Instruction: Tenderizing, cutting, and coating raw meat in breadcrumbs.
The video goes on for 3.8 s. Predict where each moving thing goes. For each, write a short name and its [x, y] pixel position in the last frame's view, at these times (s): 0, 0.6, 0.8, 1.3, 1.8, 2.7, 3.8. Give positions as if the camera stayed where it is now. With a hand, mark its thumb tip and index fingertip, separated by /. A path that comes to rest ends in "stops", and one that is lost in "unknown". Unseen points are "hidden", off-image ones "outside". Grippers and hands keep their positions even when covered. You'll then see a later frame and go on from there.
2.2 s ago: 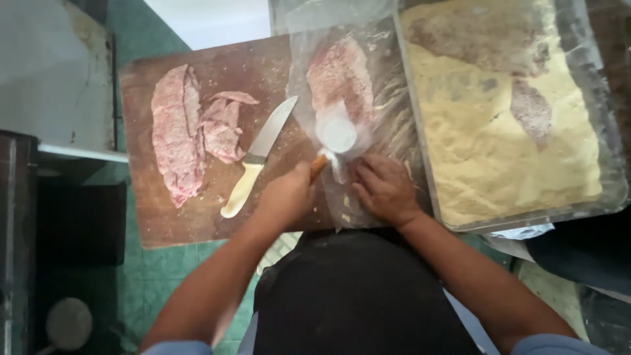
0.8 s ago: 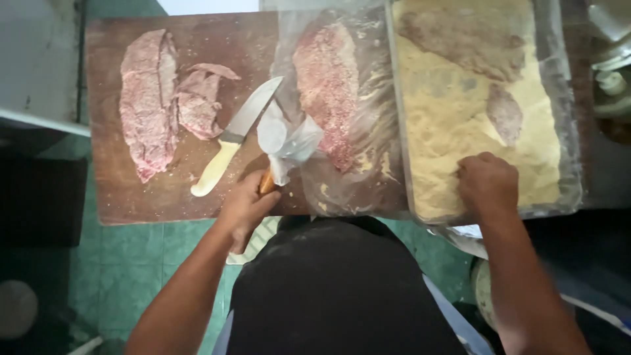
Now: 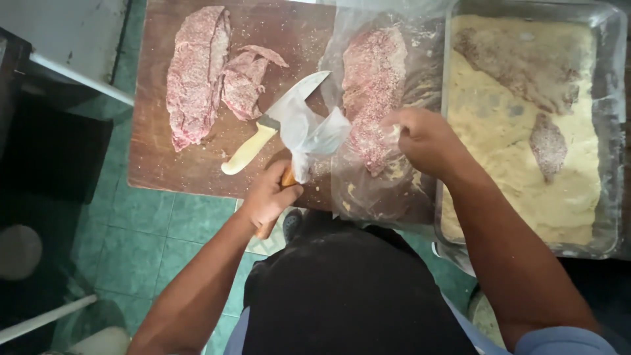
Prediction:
wooden-handled meat mallet with plastic-wrapped head: [297, 163] [388, 133] [392, 140] [386, 150] [392, 101] [365, 39] [333, 186]
flattened raw meat cutlet: [374, 91] [376, 63] [384, 78] [387, 58] [373, 71] [385, 93] [369, 87]
left hand: [302, 191]/[299, 170] [363, 163]/[354, 150] [369, 165]/[359, 149] [363, 185]/[358, 167] [379, 120]/[364, 113] [343, 78]/[336, 71] [317, 199]/[316, 183]
right hand: [402, 135]/[379, 124] [381, 186]/[385, 171] [384, 186]/[388, 173] [393, 184]/[397, 172] [384, 184]/[386, 172] [384, 182]/[385, 170] [378, 172]/[377, 163]

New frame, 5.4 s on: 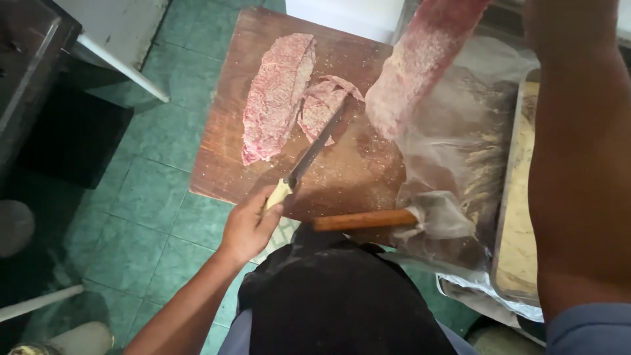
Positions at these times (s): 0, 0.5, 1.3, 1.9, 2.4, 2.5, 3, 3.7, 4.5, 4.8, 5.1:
kitchen knife with cream handle: [300, 172] [287, 173] [357, 124] [288, 166] [368, 111] [370, 108] [364, 129] [303, 208] [382, 140] [385, 140] [342, 193]
flattened raw meat cutlet: hidden [366, 115] [393, 110] [389, 108] [399, 100] [401, 100] [398, 104] [361, 119] stops
pointed strip of raw meat: hidden hidden hidden hidden hidden hidden hidden [403, 117] [435, 109] [449, 116] [347, 83]
left hand: [280, 212]/[280, 189] [271, 212]/[271, 190] [340, 169]/[339, 133] [282, 218]/[272, 182] [356, 158]/[357, 125] [358, 156]/[358, 122] [353, 181]/[354, 139] [278, 263]/[284, 226] [364, 178]/[370, 150] [364, 178]/[373, 147] [318, 237]/[323, 202]

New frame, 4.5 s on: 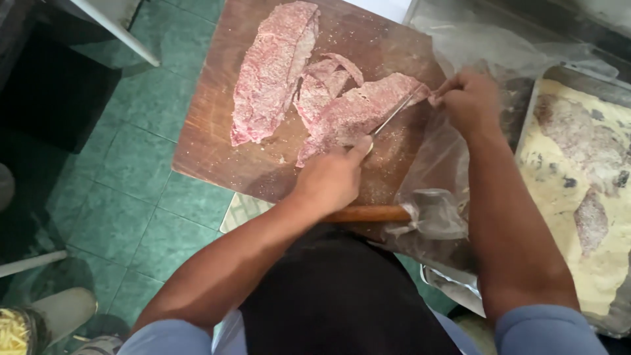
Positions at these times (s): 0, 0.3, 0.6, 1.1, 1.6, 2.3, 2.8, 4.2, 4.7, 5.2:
kitchen knife with cream handle: [379, 129] [382, 130] [332, 184] [261, 190] [264, 184] [292, 181] [348, 173] [242, 211] [236, 202] [200, 213]
flattened raw meat cutlet: [360, 112] [360, 112] [360, 112] [347, 121] [408, 117] [377, 99] [385, 101] [379, 96] [334, 40] [260, 75]
pointed strip of raw meat: [438, 99] [453, 109] [345, 63] [326, 57] stops
left hand: [356, 170]/[365, 140] [356, 170]/[368, 137] [303, 229]/[311, 193] [237, 247]/[231, 214] [241, 237]/[233, 203] [264, 223]/[269, 188] [311, 194]/[336, 175] [218, 260]/[215, 227] [214, 250]/[205, 220] [189, 258]/[169, 231]
right hand: [445, 102]/[441, 97] [473, 78]/[467, 71] [381, 72]/[370, 46] [409, 93]/[414, 90] [491, 67]/[487, 35] [377, 160]/[388, 159] [365, 186]/[375, 184] [406, 45]/[406, 46] [366, 21]/[366, 8] [300, 55]/[302, 59]

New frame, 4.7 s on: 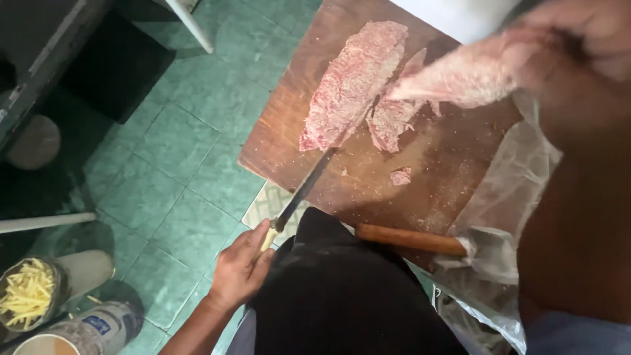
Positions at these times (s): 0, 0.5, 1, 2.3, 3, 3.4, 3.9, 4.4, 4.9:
wooden-handled meat mallet with plastic-wrapped head: [441, 245] [441, 245] [441, 245] [411, 181] [428, 185] [428, 185] [430, 183] [425, 184] [414, 183]
kitchen knife with cream handle: [292, 206] [255, 211] [355, 184] [336, 144] stops
flattened raw meat cutlet: [468, 75] [343, 85] [334, 77] stops
breadcrumb-dusted meat cutlet: outside outside outside outside outside outside outside outside [546, 154]
clear plastic sheet: [508, 182] [508, 182] [508, 182] [522, 179] [511, 180] stops
left hand: [269, 253]/[266, 222] [243, 257]/[230, 227] [327, 214]/[341, 186] [396, 204]/[391, 171] [405, 206]/[405, 179] [406, 207]/[404, 178] [410, 204]/[408, 176] [405, 202]/[403, 173] [404, 208]/[393, 185]
right hand: [507, 60]/[510, 46] [386, 70]/[389, 75] [510, 148]/[521, 131] [465, 187]/[477, 154] outside outside unknown

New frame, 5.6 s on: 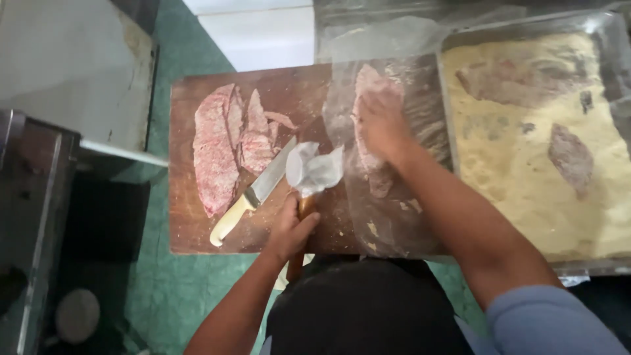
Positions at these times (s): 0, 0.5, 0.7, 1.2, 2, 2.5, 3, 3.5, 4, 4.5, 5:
wooden-handled meat mallet with plastic-wrapped head: [308, 197] [303, 197] [302, 195] [293, 191] [301, 190] [300, 188] [363, 113] [384, 60] [398, 106] [396, 145] [381, 170]
breadcrumb-dusted meat cutlet: [375, 128] [371, 131] [367, 129] [363, 128] [363, 128] [363, 128] [390, 128] [411, 127] [423, 131] [417, 130] [417, 130]
left hand: [319, 214]/[308, 201] [315, 218]/[305, 203] [309, 215]/[305, 189] [300, 213]/[296, 193] [307, 210]/[299, 188] [308, 209]/[301, 192] [350, 145]/[344, 139] [383, 94]/[373, 89] [393, 135]/[382, 131] [370, 183]/[368, 167] [367, 198]/[360, 181]
right hand: [363, 121]/[355, 104] [351, 117]/[353, 85] [346, 110]/[350, 78] [479, 148]/[481, 141] [404, 114]/[417, 114] [389, 81]/[377, 81] [373, 211]/[388, 173] [374, 215]/[389, 175] [378, 206]/[395, 173] [388, 200]/[426, 162] [393, 194]/[431, 160]

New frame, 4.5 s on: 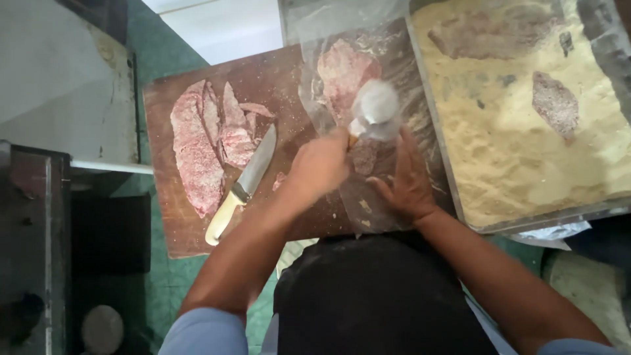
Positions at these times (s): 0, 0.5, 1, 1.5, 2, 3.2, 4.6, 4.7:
wooden-handled meat mallet with plastic-wrapped head: [363, 122] [352, 149] [339, 122] [353, 165] [304, 201] [296, 210] [298, 204] [299, 203]
breadcrumb-dusted meat cutlet: [348, 94] [348, 94] [348, 94] [348, 94] [321, 113] [307, 97] [318, 89] [310, 95]
left hand: [343, 164]/[339, 149] [342, 180]/[334, 165] [332, 159]/[321, 149] [347, 197]/[331, 193] [305, 218]/[290, 200] [294, 217]/[285, 210] [295, 216]/[288, 200] [295, 216]/[286, 202]
right hand: [366, 179]/[395, 134] [370, 172]/[401, 132] [380, 173]/[396, 135] [385, 164]/[397, 129] [359, 172]/[350, 164] [357, 77]/[358, 70] [323, 127]/[325, 86] [326, 124]/[328, 87]

